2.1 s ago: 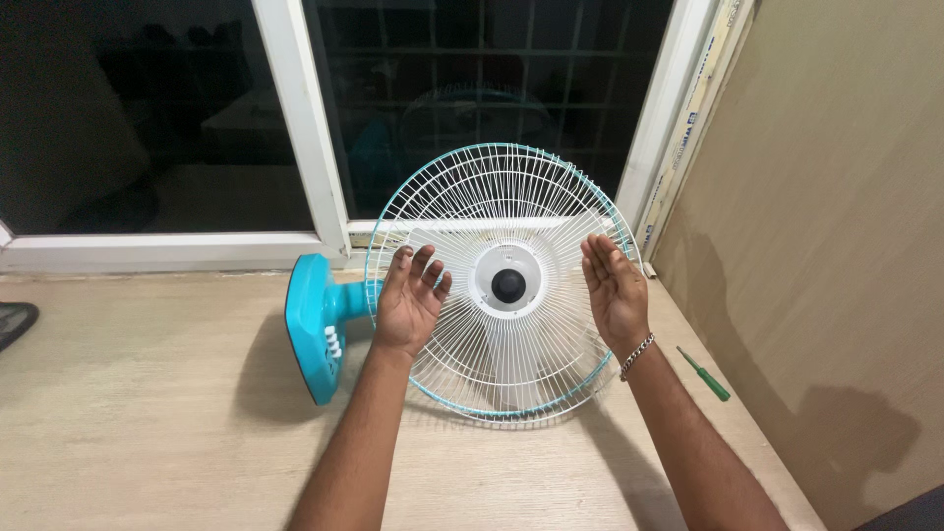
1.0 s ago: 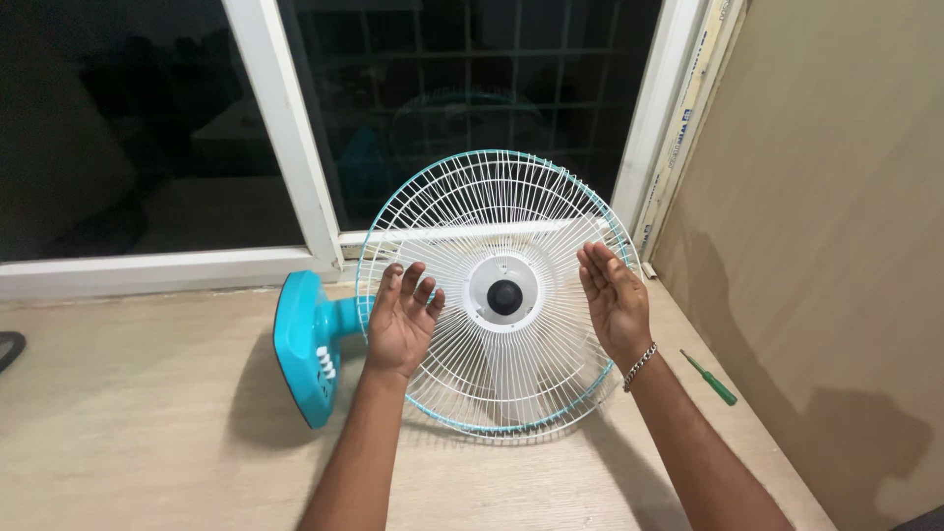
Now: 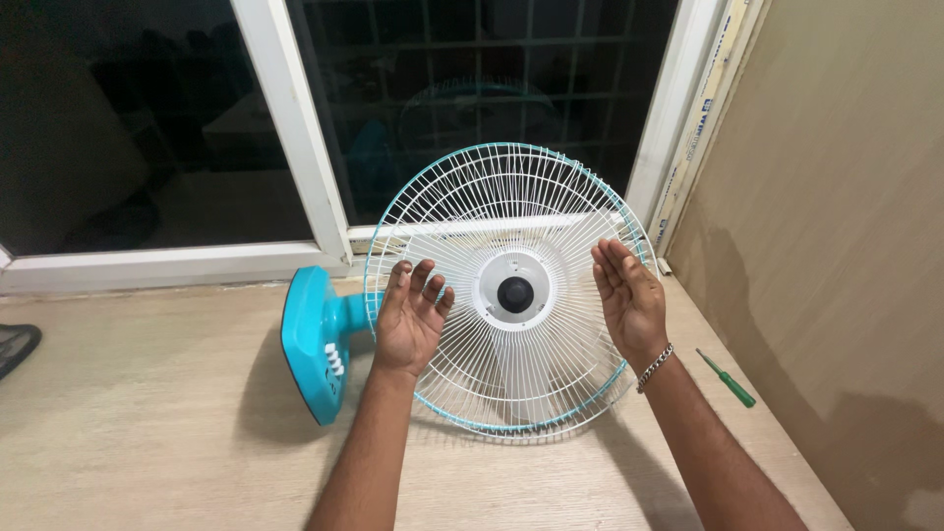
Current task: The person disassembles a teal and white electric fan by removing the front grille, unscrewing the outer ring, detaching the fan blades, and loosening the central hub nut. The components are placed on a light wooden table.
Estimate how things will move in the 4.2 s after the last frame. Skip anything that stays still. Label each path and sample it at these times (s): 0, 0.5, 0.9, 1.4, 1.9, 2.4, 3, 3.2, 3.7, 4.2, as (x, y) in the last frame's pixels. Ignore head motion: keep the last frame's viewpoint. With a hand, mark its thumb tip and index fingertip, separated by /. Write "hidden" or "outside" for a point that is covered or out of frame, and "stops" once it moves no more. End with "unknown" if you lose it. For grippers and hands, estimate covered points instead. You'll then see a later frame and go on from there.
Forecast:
green screwdriver: (729, 381) (729, 381) (729, 381) (729, 381) (729, 381) (729, 381) (729, 381) (729, 381) (729, 381) (712, 368)
left hand: (404, 277)/(407, 270) (404, 278)/(407, 270) (405, 278)/(408, 270) (405, 278)/(408, 270) (405, 277)/(408, 269) (404, 277)/(407, 270) (408, 288)/(387, 276) (377, 291)/(349, 279) (401, 310)/(380, 293) (404, 310)/(379, 295)
right hand: (632, 259)/(612, 244) (632, 261)/(612, 246) (632, 259)/(612, 245) (633, 259)/(612, 244) (633, 258)/(612, 244) (632, 258)/(613, 243) (645, 253)/(634, 234) (643, 265)/(642, 252) (646, 292)/(641, 285) (693, 376)/(719, 372)

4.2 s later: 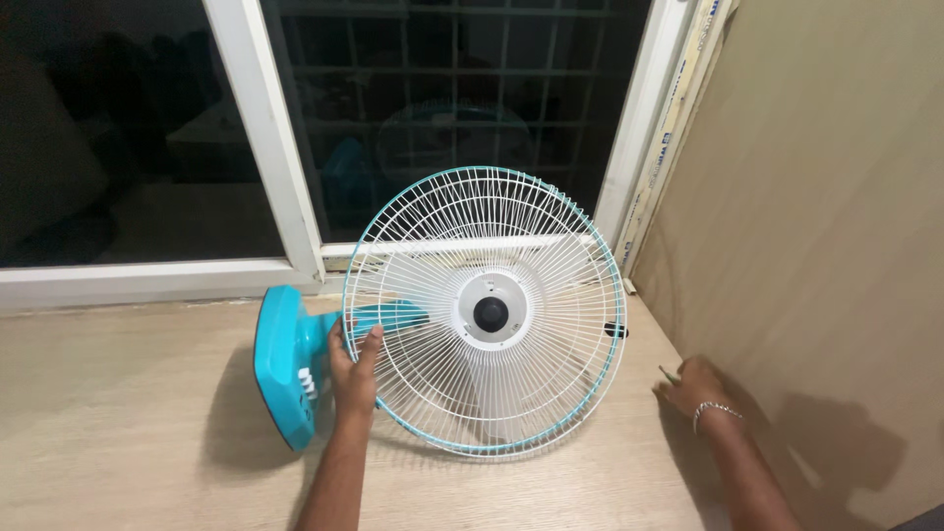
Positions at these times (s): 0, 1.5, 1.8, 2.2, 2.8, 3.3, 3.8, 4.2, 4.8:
white front grille with teal ring: (487, 310) (485, 331) (488, 340) (497, 341) (489, 323) (494, 318) (460, 254) (428, 199) (526, 279)
green screwdriver: (674, 381) (640, 290) (650, 306) (662, 313) (656, 264) (689, 296) (651, 312) (624, 328) (695, 334)
left hand: (378, 330)/(352, 314) (371, 307)/(343, 284) (374, 307)/(350, 289) (380, 310)/(357, 289) (367, 296)/(359, 291) (367, 293)/(370, 302) (274, 291)/(279, 297) (254, 297)/(239, 305) (468, 394)/(447, 380)
right hand: (658, 388)/(682, 383) (630, 294)/(620, 300) (645, 302)/(632, 313) (642, 312)/(640, 307) (654, 268)/(655, 249) (717, 274)/(699, 283) (655, 281)/(649, 298) (666, 270)/(627, 290) (700, 286)/(668, 273)

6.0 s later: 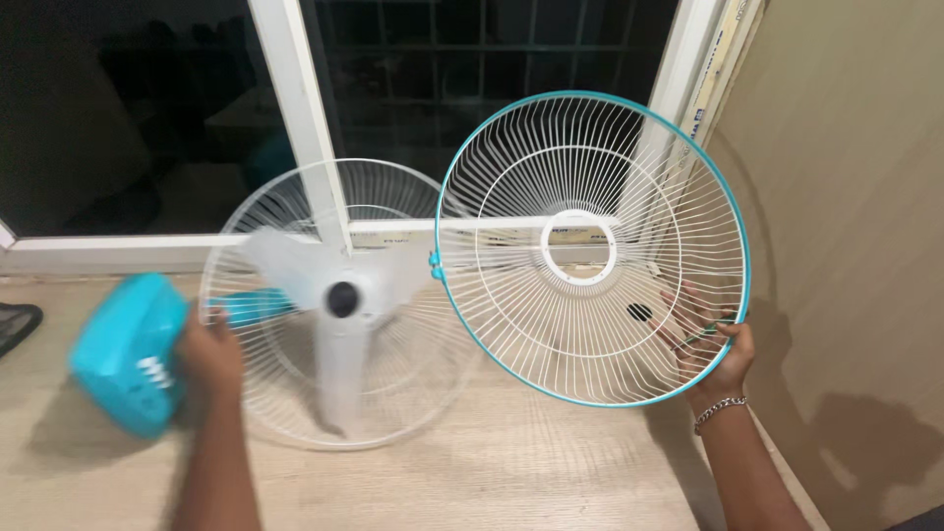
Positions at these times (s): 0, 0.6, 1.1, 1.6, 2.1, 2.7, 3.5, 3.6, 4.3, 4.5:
white front grille with teal ring: (584, 248) (537, 322) (525, 360) (534, 317) (541, 293) (470, 222) (468, 228) (460, 227) (439, 228) (440, 228)
teal and white fan body: (313, 307) (188, 313) stops
green screwdriver: (708, 332) (671, 341) (652, 337) (665, 330) (654, 327) (527, 376) (514, 382) (515, 382) (512, 374) (511, 375)
left hand: (222, 310)/(203, 304) (285, 279)/(265, 260) (452, 358)/(450, 329) (420, 345)/(424, 354) (459, 356)/(473, 357) (466, 351)/(475, 335) stops
right hand: (723, 325)/(719, 302) (669, 336)/(652, 327) (643, 345)/(611, 338) (658, 325)/(653, 313) (681, 305)/(656, 309) (527, 385)/(525, 374) (508, 388)/(512, 378) (508, 387)/(514, 377) (503, 382)/(510, 371) (498, 382)/(507, 371)

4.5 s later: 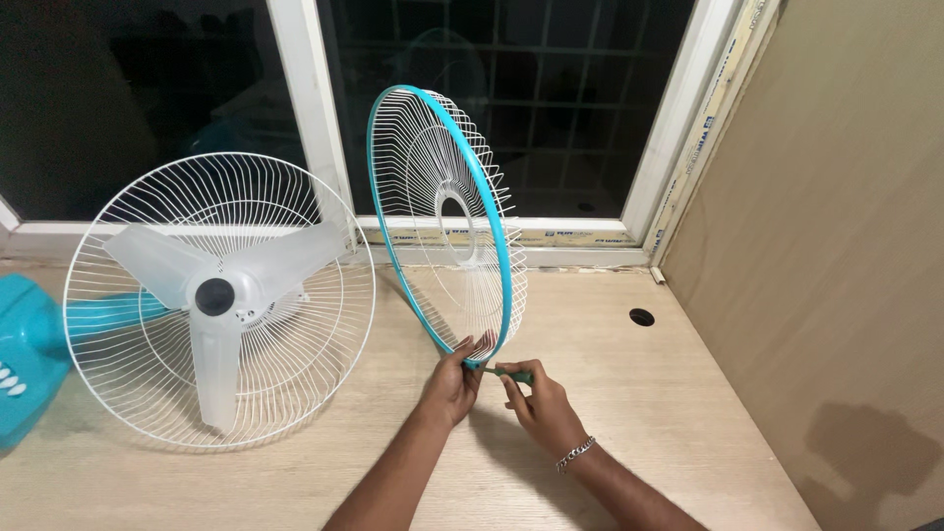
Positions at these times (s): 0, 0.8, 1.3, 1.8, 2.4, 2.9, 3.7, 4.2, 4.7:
green screwdriver: (515, 375) (512, 371) (507, 371) (502, 370) (494, 364) (491, 366) (490, 374) (487, 373) (498, 376)
right hand: (502, 382)/(511, 371) (501, 380)/(512, 369) (495, 379)/(503, 368) (497, 386)/(496, 360) (490, 380)/(488, 356) (489, 380)/(489, 364) (484, 382)/(486, 364) (498, 387)/(491, 373) (499, 386)/(498, 365)

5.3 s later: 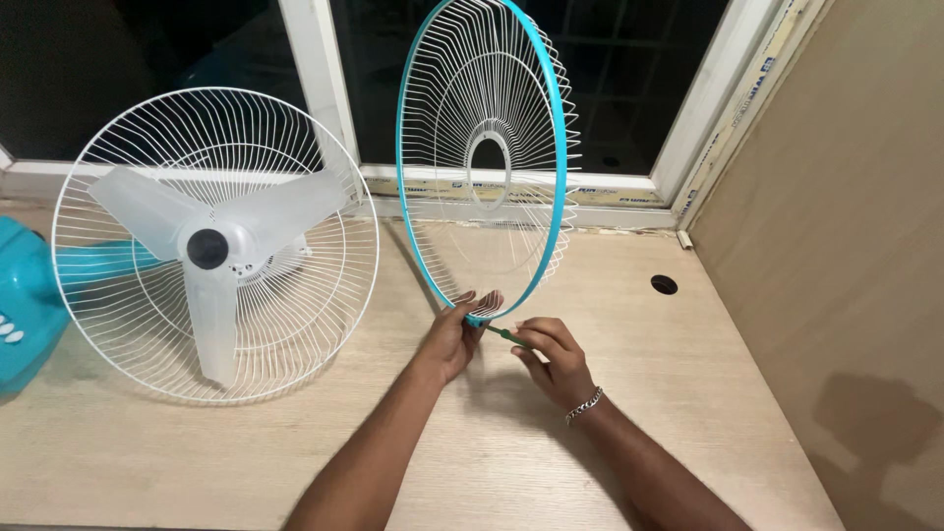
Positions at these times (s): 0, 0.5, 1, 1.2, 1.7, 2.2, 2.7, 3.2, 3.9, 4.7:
green screwdriver: (512, 336) (508, 333) (511, 333) (518, 329) (509, 329) (510, 330) (508, 328) (505, 316) stops
right hand: (513, 348)/(516, 333) (517, 347)/(517, 330) (512, 343)/(513, 329) (525, 341)/(521, 324) (520, 341)/(517, 325) (519, 339)/(517, 324) (518, 341)/(518, 327) (511, 324)/(507, 304) stops

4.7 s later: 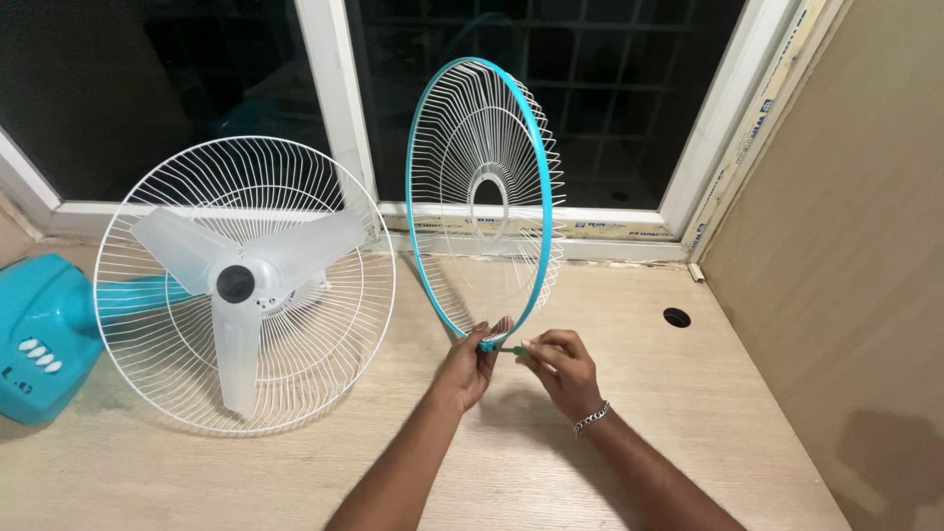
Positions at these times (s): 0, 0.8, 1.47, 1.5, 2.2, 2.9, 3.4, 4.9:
white front grille with teal ring: (485, 205) (497, 205) (500, 206) (499, 206) (491, 203) (502, 206) stops

